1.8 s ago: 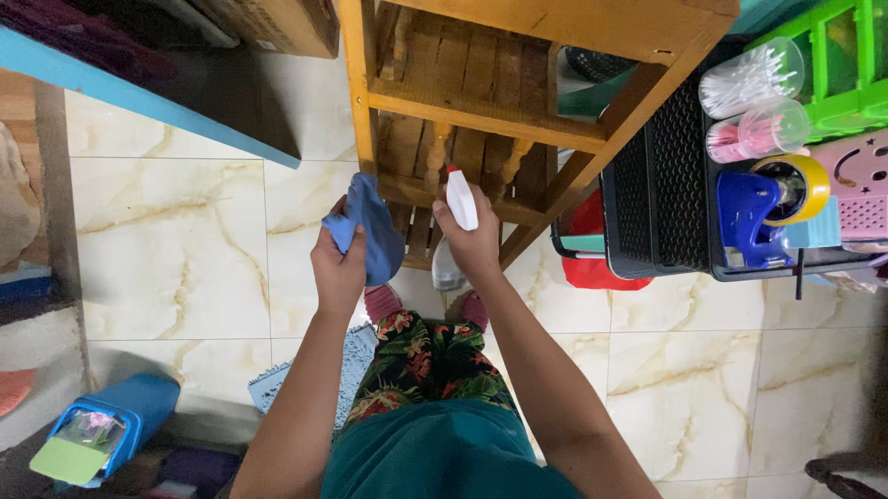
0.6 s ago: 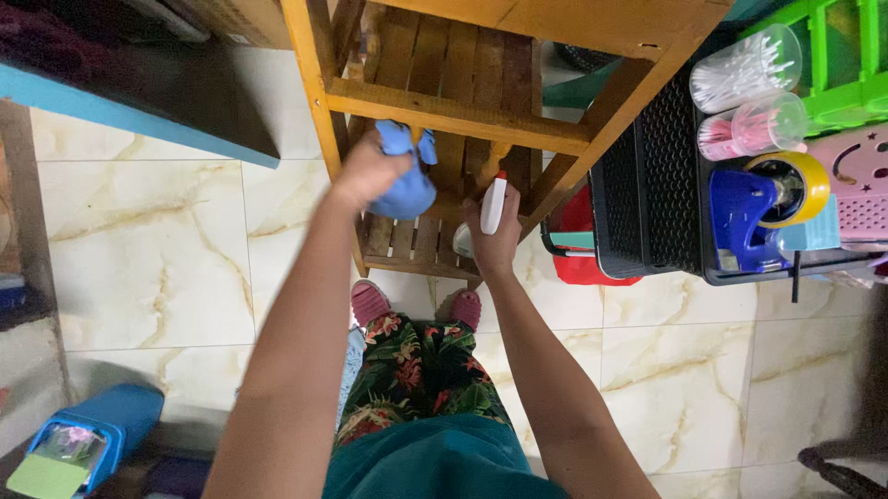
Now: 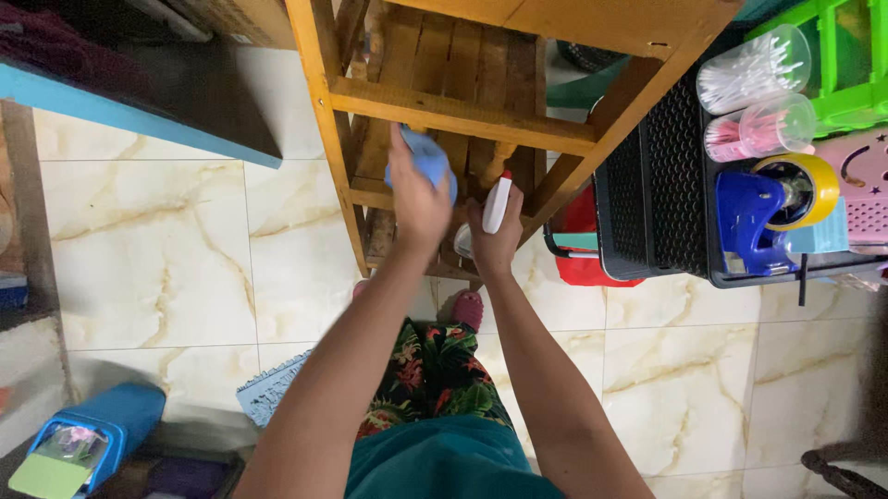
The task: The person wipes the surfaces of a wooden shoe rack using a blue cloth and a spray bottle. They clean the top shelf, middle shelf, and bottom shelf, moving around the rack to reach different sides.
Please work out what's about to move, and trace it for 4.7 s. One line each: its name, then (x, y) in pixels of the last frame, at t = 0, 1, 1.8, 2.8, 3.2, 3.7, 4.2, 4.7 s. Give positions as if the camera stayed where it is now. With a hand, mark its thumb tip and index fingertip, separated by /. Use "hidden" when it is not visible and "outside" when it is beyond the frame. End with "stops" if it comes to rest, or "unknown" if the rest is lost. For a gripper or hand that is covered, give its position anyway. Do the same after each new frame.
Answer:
blue cloth: (425, 161) (361, 173) (397, 203) (401, 174) (413, 177) (403, 172) (400, 189) (405, 191)
left hand: (444, 167)/(394, 126) (364, 172)/(357, 155) (392, 212)/(362, 170) (441, 194)/(389, 146) (435, 165)/(431, 145) (441, 190)/(390, 154) (420, 185)/(416, 167) (449, 207)/(397, 175)

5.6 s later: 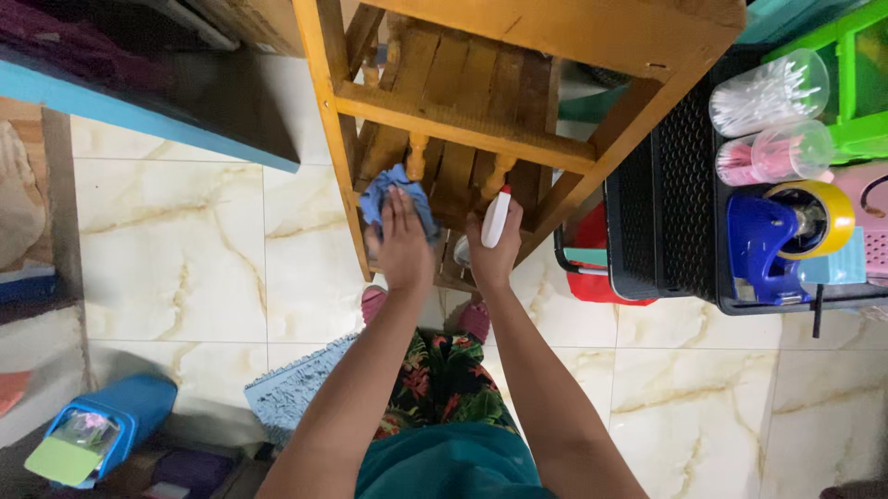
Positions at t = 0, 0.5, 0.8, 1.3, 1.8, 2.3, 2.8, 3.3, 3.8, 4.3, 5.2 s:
blue cloth: (395, 200) (421, 221) (391, 275) (326, 291) (339, 289) (416, 297) (484, 275) (479, 224) (477, 225) (478, 218) (434, 201)
spray bottle with white and red trigger: (488, 230) (492, 227) (488, 240) (408, 267) (440, 290) (492, 298) (534, 294) (542, 266) (542, 264) (544, 266) (536, 273)
left hand: (412, 233)/(402, 194) (453, 249)/(461, 217) (393, 297)/(395, 257) (327, 300)/(321, 279) (337, 309)/(336, 274) (408, 315)/(412, 271) (488, 286)/(478, 246) (509, 244)/(516, 212) (518, 252)/(517, 212) (517, 236)/(524, 208) (452, 214)/(461, 176)
right hand: (471, 220)/(501, 200) (471, 221)/(497, 201) (472, 229)/(498, 207) (382, 244)/(400, 239) (421, 266)/(433, 257) (478, 277)/(488, 265) (518, 277)/(535, 259) (531, 257)/(548, 235) (531, 257)/(548, 234) (531, 260)/(550, 235) (521, 272)/(541, 237)

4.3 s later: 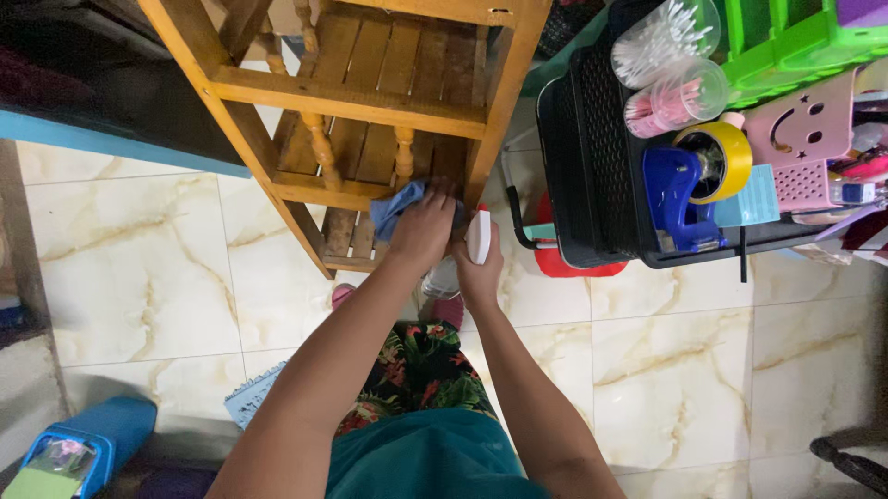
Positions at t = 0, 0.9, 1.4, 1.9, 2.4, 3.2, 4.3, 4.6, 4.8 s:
blue cloth: (401, 208) (350, 194) (356, 215) (349, 217) (269, 181) (284, 196) (244, 133) (273, 202) (252, 144)
spray bottle with white and red trigger: (470, 249) (455, 257) (443, 236) (436, 239) (432, 238) (357, 247) (331, 196) stops
left hand: (442, 222)/(448, 193) (373, 206)/(374, 166) (389, 226)/(389, 194) (380, 230)/(381, 195) (295, 216)/(262, 166) (314, 214)/(309, 174) (246, 153)/(228, 118) (277, 207)/(268, 176) (253, 159)/(250, 123)
right hand: (456, 245)/(474, 218) (442, 257)/(456, 220) (431, 244)/(439, 208) (424, 247)/(436, 205) (418, 243)/(425, 204) (352, 245)/(345, 216) (317, 193)/(314, 159) stops

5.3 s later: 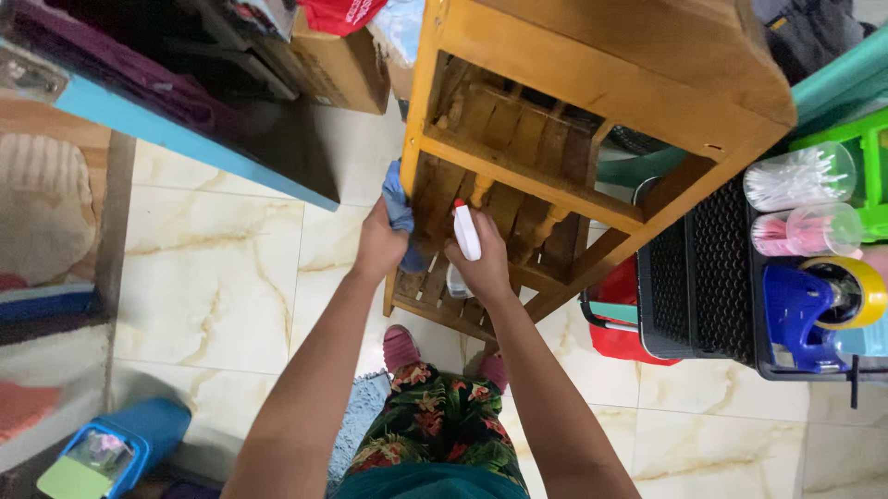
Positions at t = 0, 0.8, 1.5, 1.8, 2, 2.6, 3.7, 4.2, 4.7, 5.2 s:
blue cloth: (398, 205) (399, 128) (427, 180) (494, 206) (477, 195) (506, 224) (411, 187) (505, 224) (525, 283) (525, 304)
spray bottle with white and red trigger: (465, 245) (519, 274) (587, 201) (590, 200) (593, 208) (609, 226) (597, 234) (639, 236) (650, 277) (640, 288)
left hand: (403, 214)/(398, 179) (410, 114)/(407, 86) (459, 205)/(463, 158) (533, 239)/(548, 196) (492, 228)/(515, 191) (522, 250)/(535, 212) (414, 215)/(435, 165) (523, 253)/(547, 213) (549, 318)/(555, 269) (546, 322)/(538, 283)
right hand: (451, 244)/(459, 212) (494, 272)/(523, 228) (571, 188)/(586, 142) (574, 191)/(585, 143) (576, 203)/(585, 153) (591, 220)/(597, 178) (582, 228)/(585, 190) (612, 232)/(645, 181) (629, 282)/(630, 244) (616, 289)/(616, 256)

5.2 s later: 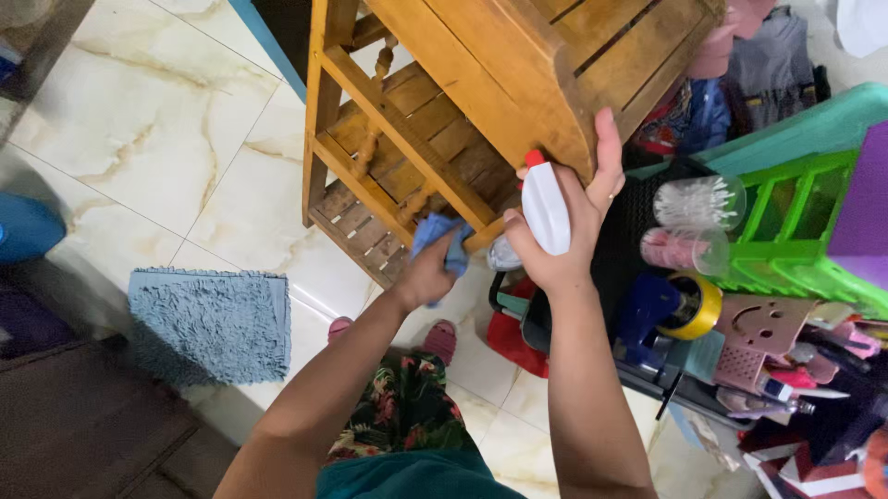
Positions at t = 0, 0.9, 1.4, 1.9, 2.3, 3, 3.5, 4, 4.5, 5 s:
blue cloth: (441, 241) (453, 246) (466, 280) (444, 196) (329, 79) (381, 138) (349, 206) (294, 235) (301, 256) (282, 245)
spray bottle with white and red trigger: (536, 219) (539, 219) (541, 219) (536, 226) (531, 225) (524, 229) (442, 291) (387, 343) (516, 239) (498, 217)
wooden shoe rack: (465, 105) (465, 105) (465, 105) (465, 105) (465, 105) (465, 105) (465, 105) (435, 150) (433, 149) (393, 112)
left hand: (454, 265)/(462, 226) (457, 274)/(465, 223) (463, 297)/(458, 248) (464, 245)/(496, 210) (350, 135)/(373, 85) (387, 189)/(416, 154) (357, 233)/(319, 164) (314, 240)/(254, 190) (341, 251)/(260, 215) (322, 251)/(213, 209)
right hand: (514, 213)/(526, 177) (523, 218)/(533, 179) (522, 215)/(534, 175) (523, 209)/(528, 187) (515, 223)/(525, 185) (511, 229)/(521, 196) (433, 298)/(438, 266) (380, 359)/(377, 321) (500, 216)/(527, 189) (521, 169)/(572, 143)

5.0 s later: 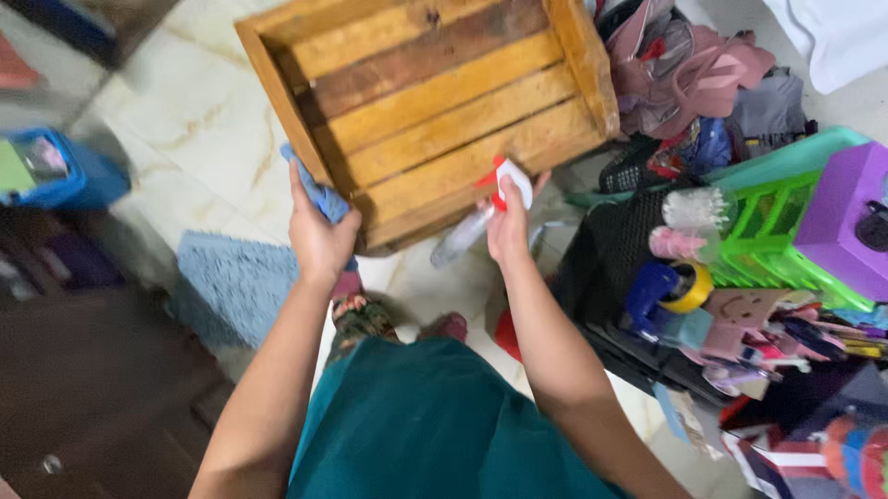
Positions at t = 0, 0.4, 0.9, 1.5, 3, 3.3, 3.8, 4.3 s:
blue cloth: (323, 198) (270, 105) outside (263, 111) (274, 112) (274, 115) (286, 124) (285, 121)
spray bottle with white and red trigger: (486, 213) (436, 195) (404, 96) (430, 129) (430, 116) (418, 185) (419, 202) (433, 201)
wooden shoe rack: (427, 114) (420, 62) (396, 19) (386, 53) (372, 84) stops
left hand: (351, 209)/(282, 160) (294, 128)/(244, 57) (262, 18)/outside (288, 112)/(226, 76) (297, 146)/(292, 102) (290, 149)/(292, 109) (292, 159)/(315, 123) (290, 156)/(314, 123)
right hand: (508, 177)/(548, 169) (466, 159)/(515, 178) (445, 44)/(495, 89) (451, 93)/(514, 87) (434, 87)/(448, 74) (413, 151)/(415, 146) (409, 178)/(415, 173) (431, 173)/(443, 168)

